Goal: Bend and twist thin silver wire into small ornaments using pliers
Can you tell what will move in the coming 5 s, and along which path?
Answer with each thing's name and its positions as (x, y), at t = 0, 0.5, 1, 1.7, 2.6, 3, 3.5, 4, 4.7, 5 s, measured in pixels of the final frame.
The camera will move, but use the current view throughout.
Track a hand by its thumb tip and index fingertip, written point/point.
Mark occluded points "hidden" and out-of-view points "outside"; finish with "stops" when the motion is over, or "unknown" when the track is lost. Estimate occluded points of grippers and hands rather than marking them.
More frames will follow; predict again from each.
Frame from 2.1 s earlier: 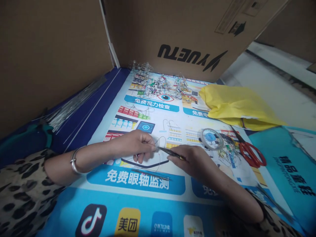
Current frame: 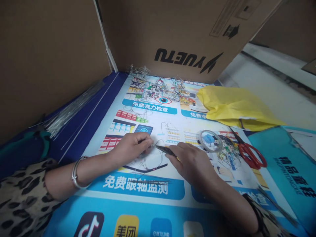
left hand: (153, 141)/(150, 149) (152, 137)/(150, 141) (152, 138)/(151, 141) (152, 138)/(151, 141) (154, 141)/(151, 143) (153, 140)/(151, 142) (153, 142)/(152, 142) (153, 142)/(151, 142) (153, 142)/(151, 140) (154, 138)/(152, 136)

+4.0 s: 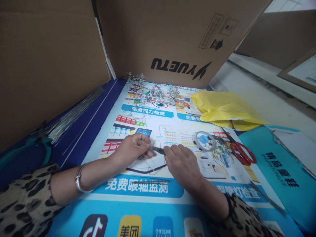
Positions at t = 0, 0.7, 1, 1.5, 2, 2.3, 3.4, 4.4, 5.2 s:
needle-nose pliers with black and yellow handles: (164, 152) (164, 152) (165, 150) (166, 150) (171, 150) (176, 152) (172, 153) (173, 159) (172, 160)
left hand: (153, 144)/(151, 144) (152, 144)/(150, 142) (153, 139)/(151, 138) (154, 145)/(151, 148) (152, 143)/(150, 145) (152, 143)/(148, 145) (157, 151)/(153, 154) (159, 158)/(158, 157) (158, 162)/(156, 160)
right hand: (168, 154)/(166, 152) (166, 153)/(164, 151) (167, 152)/(167, 150) (168, 152)/(167, 151) (167, 151)/(168, 150) (169, 154)/(171, 152) (165, 155)/(167, 153) (172, 163)/(177, 167) (169, 165)/(173, 167)

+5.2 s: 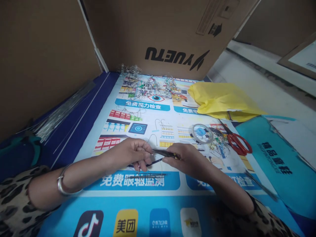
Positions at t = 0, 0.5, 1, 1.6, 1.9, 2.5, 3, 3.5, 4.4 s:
needle-nose pliers with black and yellow handles: (168, 153) (167, 155) (166, 156) (165, 156) (165, 157) (164, 155) (164, 154) (164, 152) (162, 150)
left hand: (153, 156)/(152, 155) (153, 155)/(151, 154) (154, 154)/(151, 154) (153, 156)/(151, 156) (153, 155)/(152, 154) (152, 157)/(148, 162) (153, 152)/(148, 159) (153, 151)/(151, 157) (146, 149)/(146, 153)
right hand: (165, 158)/(169, 160) (164, 160)/(167, 161) (163, 159)/(166, 160) (163, 160)/(167, 163) (162, 161)/(167, 163) (161, 159)/(166, 164) (160, 157)/(165, 162) (159, 154)/(163, 159) (167, 152)/(164, 148)

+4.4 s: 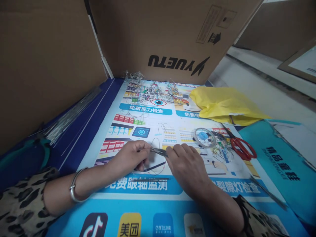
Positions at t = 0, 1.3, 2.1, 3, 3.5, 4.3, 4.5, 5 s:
needle-nose pliers with black and yellow handles: (165, 153) (166, 154) (166, 157) (166, 156) (166, 157) (164, 160) (164, 161) (167, 157)
left hand: (150, 152)/(149, 156) (153, 153)/(151, 159) (152, 162)/(151, 166) (150, 160)/(150, 165) (150, 161)/(150, 165) (151, 165)/(149, 168) (150, 165)/(148, 169) (152, 161)/(149, 164)
right hand: (170, 156)/(167, 152) (171, 155)/(169, 152) (168, 155)/(171, 159) (170, 155)/(171, 159) (168, 157)/(170, 160) (163, 160)/(168, 162) (163, 161)/(168, 163) (164, 160)/(167, 159)

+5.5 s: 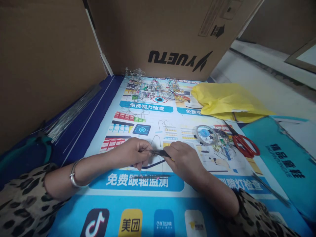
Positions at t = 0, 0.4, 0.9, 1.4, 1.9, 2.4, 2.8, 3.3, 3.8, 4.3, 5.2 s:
needle-nose pliers with black and yellow handles: (164, 154) (164, 154) (166, 154) (166, 153) (167, 150) (166, 149) (170, 146) (175, 144) (174, 140) (169, 139) (187, 162)
left hand: (149, 158)/(148, 161) (149, 157)/(147, 160) (150, 156)/(150, 159) (151, 154)/(150, 157) (145, 143)/(147, 143) (136, 131)/(139, 131) (143, 153)/(148, 143) (144, 156)/(147, 144) (139, 138)/(142, 139) (152, 135)/(152, 136) (153, 138)/(153, 139)
right hand: (164, 155)/(166, 156) (163, 157)/(166, 158) (163, 156)/(164, 156) (165, 155)/(167, 156) (167, 153)/(167, 150) (165, 153)/(165, 148) (167, 150)/(169, 144) (173, 146)/(178, 146) (172, 141)/(178, 141) (168, 141)/(171, 140) (193, 165)/(193, 167)

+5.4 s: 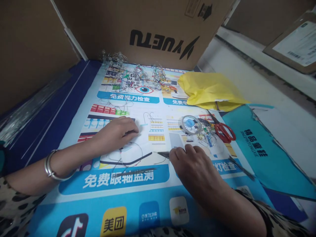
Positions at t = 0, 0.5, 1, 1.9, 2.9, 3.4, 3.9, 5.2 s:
needle-nose pliers with black and yellow handles: (169, 155) (160, 142) (153, 130) (144, 135) (146, 135) (148, 140) (145, 142) (145, 145)
looped silver wire ornament: (131, 155) (131, 155) (131, 155) (131, 155) (131, 155) (131, 155) (131, 155) (122, 156)
left hand: (138, 133)/(137, 135) (142, 141)/(146, 141) (128, 123)/(131, 121) (129, 125)/(133, 124) (133, 130)/(136, 130) (121, 134)/(123, 132) (122, 134)/(122, 139) (126, 136)/(125, 138)
right hand: (182, 158)/(175, 161) (170, 143)/(165, 143) (150, 133)/(151, 140) (141, 140)/(142, 149) (142, 138)/(150, 151) (145, 144)/(149, 145) (142, 147)/(147, 146) (143, 150)/(149, 149)

